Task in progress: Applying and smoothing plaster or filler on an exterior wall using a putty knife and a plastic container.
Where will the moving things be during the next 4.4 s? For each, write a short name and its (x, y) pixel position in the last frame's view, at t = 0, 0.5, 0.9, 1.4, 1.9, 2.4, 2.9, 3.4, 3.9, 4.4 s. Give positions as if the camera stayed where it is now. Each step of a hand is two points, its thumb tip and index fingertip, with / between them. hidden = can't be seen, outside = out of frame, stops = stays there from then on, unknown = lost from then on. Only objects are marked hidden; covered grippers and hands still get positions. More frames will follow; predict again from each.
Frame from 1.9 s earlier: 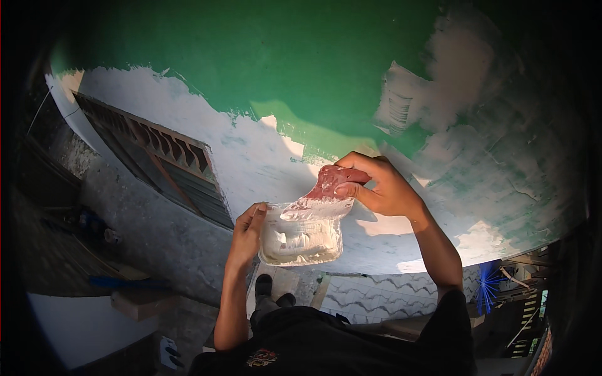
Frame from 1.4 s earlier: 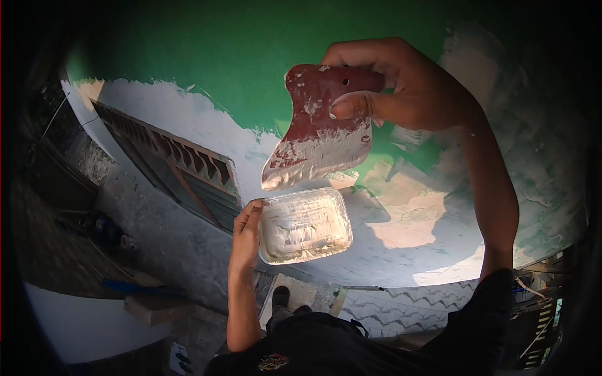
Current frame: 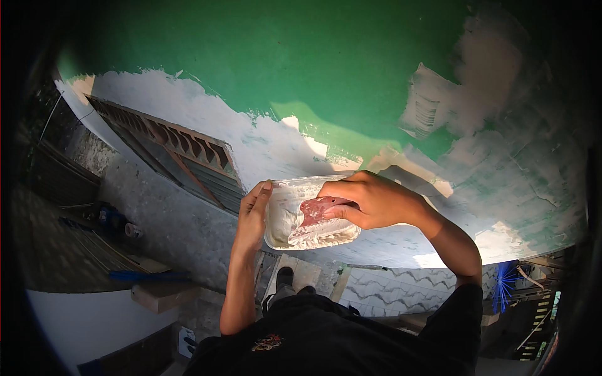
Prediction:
red putty knife: (318, 217) (321, 215) (322, 202) outside outside outside (435, 26) outside outside outside
clear plastic container of filler: (311, 212) (313, 211) (313, 212) (317, 193) (316, 196) (312, 209) (314, 209) (326, 207) (327, 215) (324, 213)
left hand: (267, 183)/(281, 192) (269, 181)/(283, 190) (264, 175)/(279, 185) (262, 162)/(278, 167) (262, 173)/(279, 177) (262, 190)/(276, 193) (266, 191)/(280, 194) (281, 186)/(296, 188) (284, 194)/(298, 196) (280, 191)/(293, 194)
right hand: (330, 216)/(325, 204) (334, 213)/(328, 202) (332, 202)/(334, 191) outside (425, 28)/(421, 19) outside (460, 63)/(454, 48) (484, 52)/(475, 25) outside (490, 35)/(482, 8)

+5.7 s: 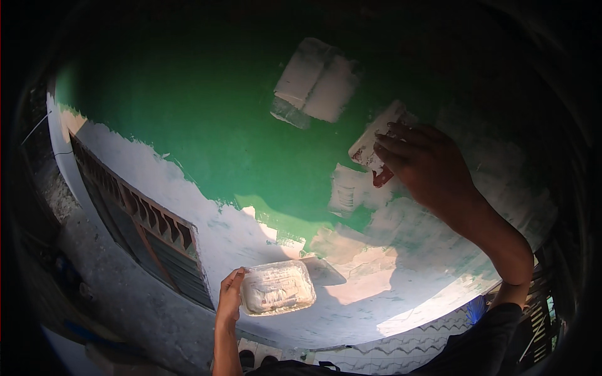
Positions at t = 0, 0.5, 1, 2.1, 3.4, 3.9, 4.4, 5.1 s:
red putty knife: (379, 141) (316, 106) (396, 143) (346, 98) (406, 171) (390, 96) (436, 140) (432, 101)
clear plastic container of filler: (277, 288) (278, 289) (285, 292) (301, 297) stops
left hand: (240, 269)/(251, 273) (241, 273)/(252, 276) (251, 273)/(260, 277) (270, 274)/(279, 279) (272, 273)/(281, 278) (270, 275)/(279, 280) (269, 274)/(278, 278) (275, 274)/(282, 278)
right hand: (392, 172)/(389, 152) (336, 139)/(332, 121) (411, 173)/(402, 154) (359, 123)/(356, 114) (415, 201)/(410, 183) (410, 116)/(398, 97) (457, 156)/(447, 136) (445, 114)/(452, 113)

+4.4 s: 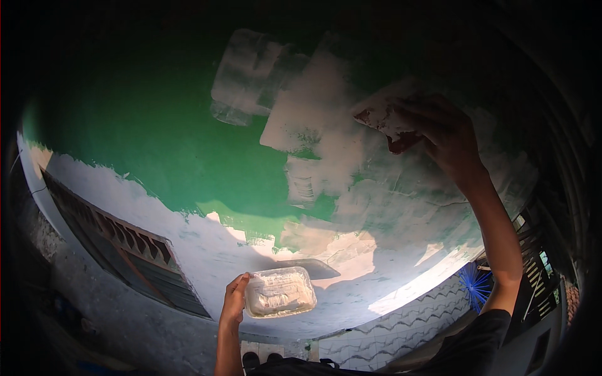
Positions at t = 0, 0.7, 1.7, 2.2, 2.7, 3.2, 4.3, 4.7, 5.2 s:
red putty knife: (390, 115) (381, 73) (397, 169) (270, 313) (281, 308) (278, 309) (371, 78) (439, 102) (324, 66)
left hand: (246, 276)/(256, 279) (251, 275)/(260, 278) (236, 274)/(247, 279) (238, 272)/(248, 279) (243, 274)/(254, 280) (246, 276)/(257, 281) (252, 274)/(262, 280) (254, 276)/(264, 283) (236, 282)/(246, 287)
right hand: (417, 128)/(401, 108) (397, 86)/(406, 83) (404, 185)/(405, 175) (282, 311)/(282, 306) (291, 308)/(290, 300) (291, 312)/(291, 306) (387, 85)/(398, 71) (444, 111)/(452, 104) (311, 84)/(323, 77)

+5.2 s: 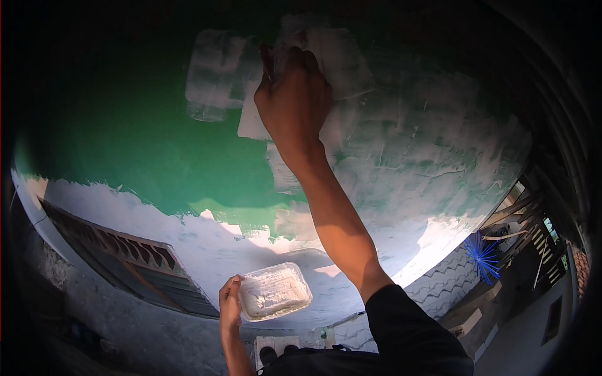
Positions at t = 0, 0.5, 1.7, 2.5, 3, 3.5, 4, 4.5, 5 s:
red putty knife: (287, 52) (385, 61) (278, 72) (458, 135) (322, 94) (445, 154) (297, 104) (354, 160) (242, 143)
clear plastic container of filler: (274, 291) (270, 290) (260, 299) (267, 294) (262, 298) (264, 300) (261, 302) (253, 304) (253, 306)
left hand: (236, 277)/(247, 281) (232, 277)/(242, 280) (222, 287)/(232, 288) (232, 279)/(241, 282) (228, 282)/(237, 285) (229, 284)/(238, 287) (225, 289)/(234, 291) (216, 294)/(226, 295) (218, 294)/(227, 295)
right hand: (276, 71)/(287, 62) (379, 76)/(383, 81) (258, 100)/(268, 79) (460, 146)/(466, 137) (323, 112)/(325, 93) (437, 166)/(439, 158) (295, 138)/(297, 109) (335, 175)/(336, 167) (234, 177)/(240, 143)

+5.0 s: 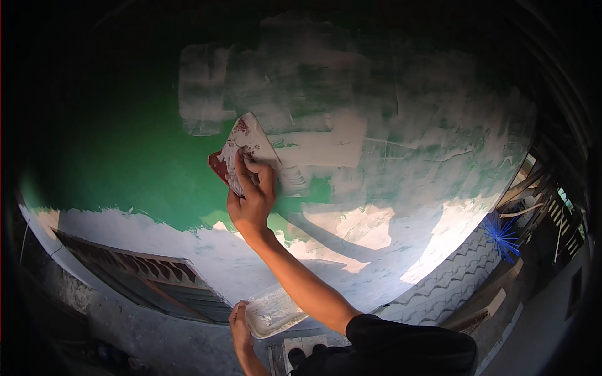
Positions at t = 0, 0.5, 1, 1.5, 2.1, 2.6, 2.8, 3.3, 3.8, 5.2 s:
red putty knife: (244, 153) (383, 177) (271, 164) (351, 205) (255, 208) (320, 196) (263, 203) (332, 226) (263, 223) (275, 115)
clear plastic container of filler: (276, 311) (274, 310) (277, 315) (272, 313) (260, 319) (261, 314) (260, 318) (257, 322) (256, 324) (254, 329)
left hand: (240, 303)/(249, 303) (239, 303)/(247, 303) (242, 305)/(250, 306) (236, 305)/(245, 306) (226, 311)/(234, 311) (226, 306)/(235, 307) (225, 309)/(233, 309) (222, 315)/(232, 315) (222, 317)/(231, 316) (221, 324)/(230, 324)
right hand: (240, 187)/(241, 154) (370, 190)/(376, 178) (265, 191)/(267, 168) (334, 220)/(340, 210) (256, 225)/(262, 216) (306, 217)/(314, 201) (258, 228)/(262, 206) (322, 238)/(328, 231) (255, 241)/(261, 224) (267, 133)/(276, 107)

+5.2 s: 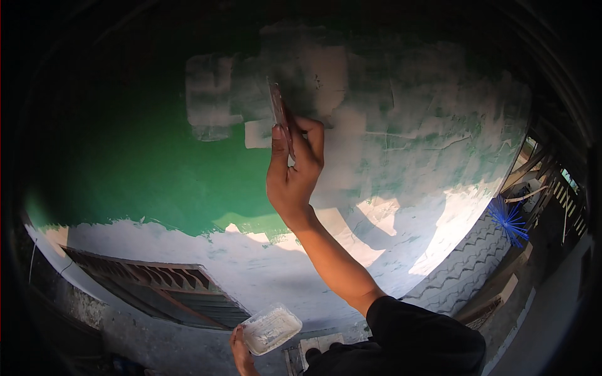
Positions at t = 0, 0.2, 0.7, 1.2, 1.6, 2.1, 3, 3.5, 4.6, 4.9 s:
red putty knife: (281, 116) (356, 101) (236, 140) (266, 91) (264, 103) (238, 102) (269, 267) (287, 300) (298, 304) (307, 315)
clear plastic container of filler: (270, 329) (270, 330) (270, 329) (270, 328) (270, 328) (271, 330) (270, 329) (284, 306) (298, 310) (295, 307)
left hand: (238, 326)/(246, 326) (237, 328)/(246, 328) (238, 327)/(246, 327) (236, 326)/(245, 326) (237, 328)/(246, 328) (238, 330)/(247, 330) (235, 329)/(245, 329) (247, 298)/(259, 301) (262, 301)/(275, 304) (257, 302)/(271, 305)
right hand: (275, 132)/(281, 108) (345, 120)/(355, 98) (248, 166)/(240, 140) (257, 131)/(257, 93) (265, 132)/(267, 105) (229, 141)/(230, 105) (285, 268)/(288, 265) (297, 300)/(298, 293) (308, 302)/(306, 295) (312, 311)/(309, 307)

